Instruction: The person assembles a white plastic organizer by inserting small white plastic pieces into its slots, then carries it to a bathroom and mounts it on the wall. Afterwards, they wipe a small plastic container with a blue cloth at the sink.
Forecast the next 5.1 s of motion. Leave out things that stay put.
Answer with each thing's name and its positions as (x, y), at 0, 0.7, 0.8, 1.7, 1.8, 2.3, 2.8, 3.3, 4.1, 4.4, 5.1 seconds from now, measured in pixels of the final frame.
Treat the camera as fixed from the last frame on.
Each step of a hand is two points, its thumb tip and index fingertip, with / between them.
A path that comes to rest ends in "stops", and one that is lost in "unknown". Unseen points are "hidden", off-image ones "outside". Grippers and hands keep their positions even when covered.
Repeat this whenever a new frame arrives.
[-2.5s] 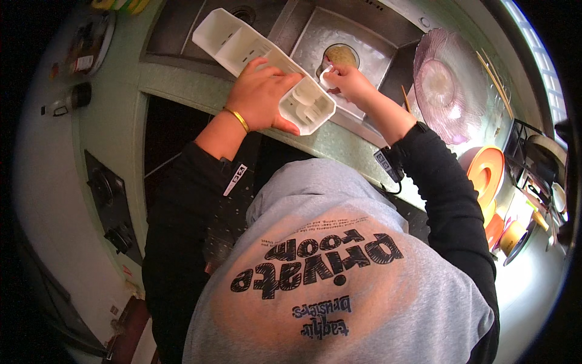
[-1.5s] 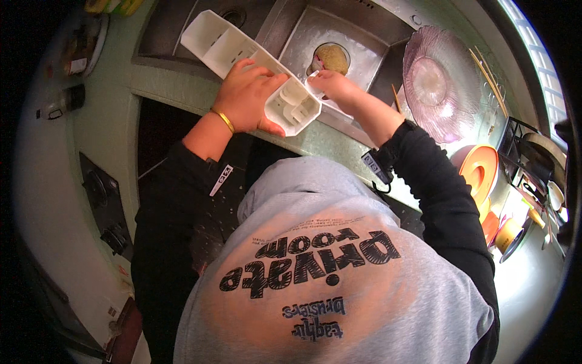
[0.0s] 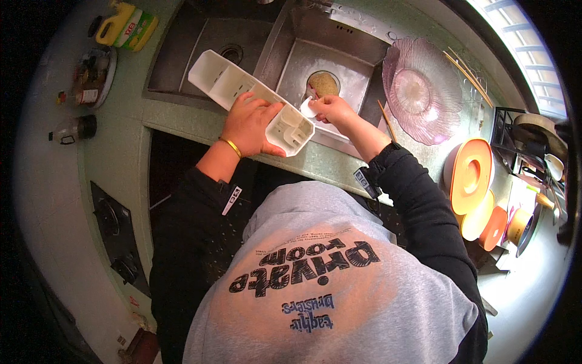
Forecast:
small white pronged plastic piece: hidden hidden hidden (298, 113) (302, 112) (308, 113) (308, 113) (310, 114) (314, 102) (318, 110) (316, 113)
left hand: (283, 153)/(282, 105) (284, 152)/(282, 104) (286, 152)/(283, 104) (300, 121)/(297, 100) (303, 119)/(304, 100) (302, 113)/(303, 110) (296, 104)/(305, 109) (300, 110)/(308, 111) (314, 132)/(304, 126) (313, 119)/(293, 90) (295, 106)/(296, 106)
right hand: (308, 102)/(312, 111) (326, 104)/(330, 109) (318, 111)/(324, 110) (311, 120)/(313, 115) (315, 122)/(319, 116) (315, 128)/(319, 124) (316, 129)/(320, 123) (320, 130)/(327, 124) (322, 124)/(313, 123) (333, 117)/(319, 112) (313, 111)/(309, 113)

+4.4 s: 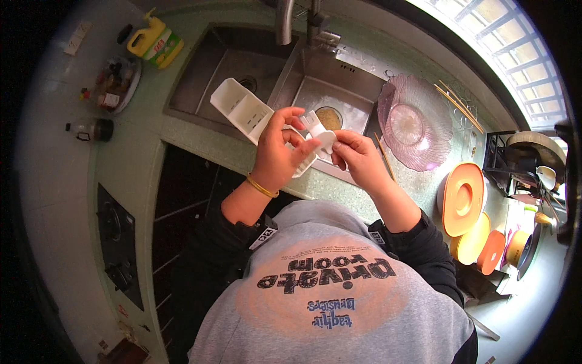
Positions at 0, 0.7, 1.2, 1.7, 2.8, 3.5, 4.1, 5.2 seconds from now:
white plastic four-compartment organizer: (263, 126) (263, 126) (263, 126) (276, 129) stops
small white pronged plastic piece: hidden hidden (312, 137) (309, 165) stops
small white pronged plastic piece: (321, 136) (310, 138) (338, 117) (321, 123) (311, 135) (308, 134) (307, 136) (303, 136)
left hand: (316, 142)/(301, 118) (302, 133)/(303, 133) (254, 133)/(233, 120) (264, 134)/(255, 114) stops
right hand: (334, 143)/(322, 139) (316, 137)/(313, 139) (352, 117)/(348, 121) (327, 127)/(325, 125) (321, 138)/(318, 137) (319, 137)/(316, 136) (317, 135)/(317, 139) (312, 138)/(314, 143)

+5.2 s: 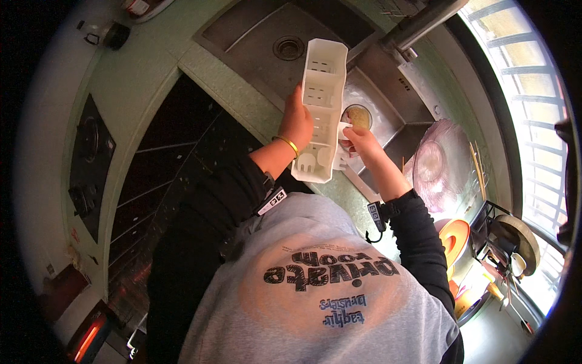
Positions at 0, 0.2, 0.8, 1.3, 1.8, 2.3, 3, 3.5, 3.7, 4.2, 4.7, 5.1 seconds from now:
small white pronged plastic piece: hidden hidden hidden hidden hidden hidden (341, 137) (351, 133) (374, 112) (352, 115) stops
small white pronged plastic piece: hidden hidden hidden hidden hidden hidden (304, 158) (317, 155) (298, 126) (304, 142) (306, 146) (303, 139)
left hand: (302, 108)/(303, 82) (304, 106)/(303, 82) (311, 151)/(315, 141) (303, 161)/(302, 157) (307, 166)/(309, 158) (312, 163)/(314, 160) (317, 137)/(319, 127) (335, 123)/(330, 125) (314, 102)/(305, 99) (308, 108)/(302, 108) (308, 109)/(306, 108) (313, 105)/(308, 100)
right hand: (342, 131)/(341, 138) (344, 133)/(345, 141) (366, 141)/(360, 142) (345, 161)/(344, 156) (320, 173)/(329, 154) (323, 167)/(328, 158) (357, 137)/(355, 128) (359, 129)/(355, 129) (377, 109)/(374, 111) (354, 112)/(351, 113) (350, 109)/(350, 112) (349, 107)/(346, 109)

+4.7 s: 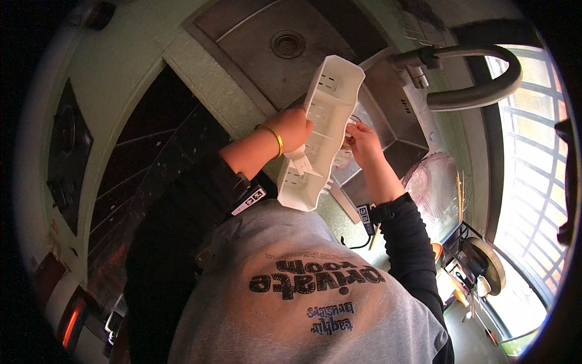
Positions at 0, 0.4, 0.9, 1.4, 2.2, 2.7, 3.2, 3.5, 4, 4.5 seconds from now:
small white pronged plastic piece: (298, 158) (296, 151) (327, 145) (355, 159) (357, 156) (364, 154) (367, 159) (366, 158) (358, 158) (355, 155)
left hand: (306, 122)/(303, 118) (312, 119)/(307, 110) (326, 104)/(321, 105) (348, 155)/(356, 146) (358, 157)/(368, 150) (369, 157)/(376, 155) (363, 151)/(380, 148) (366, 155)/(375, 155) (349, 153)/(369, 147) (355, 148)/(364, 145)
right hand: (347, 122)/(346, 126) (347, 120)/(343, 122) (331, 166)/(335, 147) (368, 169)/(359, 161) (363, 171)/(355, 164) (368, 171)/(358, 166) (373, 169)/(364, 166) (369, 170)/(360, 169) (365, 168)/(357, 166) (355, 167)/(350, 165)

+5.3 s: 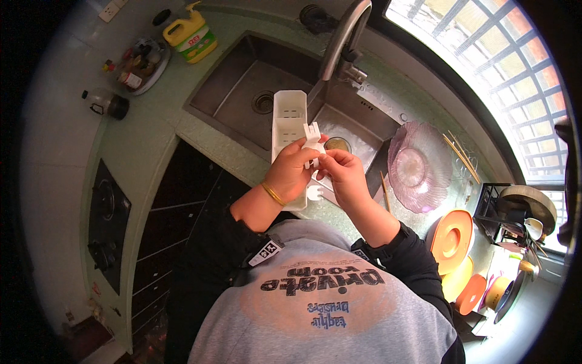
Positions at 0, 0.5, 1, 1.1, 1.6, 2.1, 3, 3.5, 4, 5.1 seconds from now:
white plastic four-compartment organizer: (290, 149) (290, 149) (290, 149) (290, 149) (290, 149) (290, 149) (293, 157) stops
small white pronged plastic piece: (316, 138) (316, 138) (316, 138) (316, 138) (316, 138) (316, 138) (318, 145) stops
small white pronged plastic piece: (314, 146) (302, 152) (312, 156) (311, 155) (308, 157) (306, 157) (333, 133) (328, 139) (332, 136) (334, 137)
left hand: (316, 152)/(324, 139) (320, 148)/(316, 148) (286, 146)/(293, 139) (286, 149)/(295, 139) (292, 152)/(293, 140) (291, 136)/(290, 137) (294, 167)/(292, 152) (286, 164)/(284, 162) stops
right hand: (322, 155)/(316, 158) (314, 164)/(317, 164) (326, 153)/(314, 151) (325, 155)/(319, 145) (319, 154)/(316, 146) (311, 153)/(309, 142) (334, 131)/(334, 136) (327, 137)/(329, 139) (332, 132)/(334, 135) (342, 130)/(338, 133)

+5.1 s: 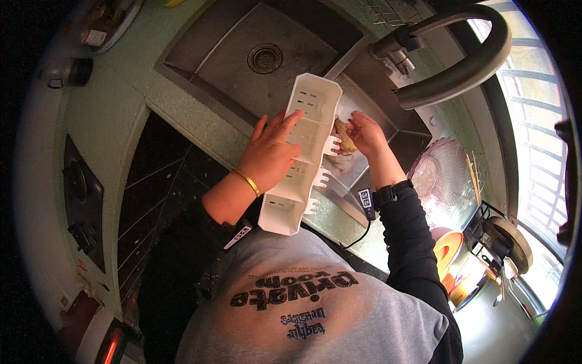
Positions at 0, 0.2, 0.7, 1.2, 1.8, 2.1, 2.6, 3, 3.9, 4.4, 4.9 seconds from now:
white plastic four-compartment organizer: (300, 156) (300, 156) (301, 156) (301, 156) (302, 154) (302, 154) (302, 155) (304, 155) (299, 153) (285, 144) (271, 145)
small white pronged plastic piece: (311, 207) (311, 207) (312, 207) (313, 207) (312, 207) (312, 207) (310, 207) (310, 206) (310, 209) (309, 205) (311, 174)
small white pronged plastic piece: (321, 177) (321, 177) (322, 177) (323, 178) (322, 178) (323, 177) (322, 178) (322, 179) (320, 177) (314, 170) (299, 131)
small white pronged plastic piece: (332, 146) (331, 146) (332, 145) (332, 146) (333, 145) (332, 145) (333, 145) (334, 147) (330, 144) (324, 137) (292, 97)
small white pronged plastic piece: (346, 116) (348, 119) (350, 116) (349, 117) (347, 118) (344, 116) (345, 110) (346, 115) (338, 110) (334, 106) (287, 68)
left hand: (292, 159)/(287, 158) (292, 159)/(289, 157) (293, 159)/(289, 156) (294, 159)/(290, 156) (294, 158)/(290, 156) (294, 158)/(289, 157) (293, 156)/(288, 156) (294, 155)/(289, 155) (294, 156)/(295, 153) (275, 169)/(272, 149) (254, 168)/(272, 161)
right hand: (357, 111)/(351, 113) (356, 112)/(354, 116) (350, 113)/(351, 108) (351, 114)/(351, 109) (350, 114)/(348, 108) (348, 112)/(345, 106) (347, 104)/(344, 101) (349, 108)/(348, 105) (336, 104)/(330, 110) (370, 155)/(363, 155) (377, 197)/(372, 195)

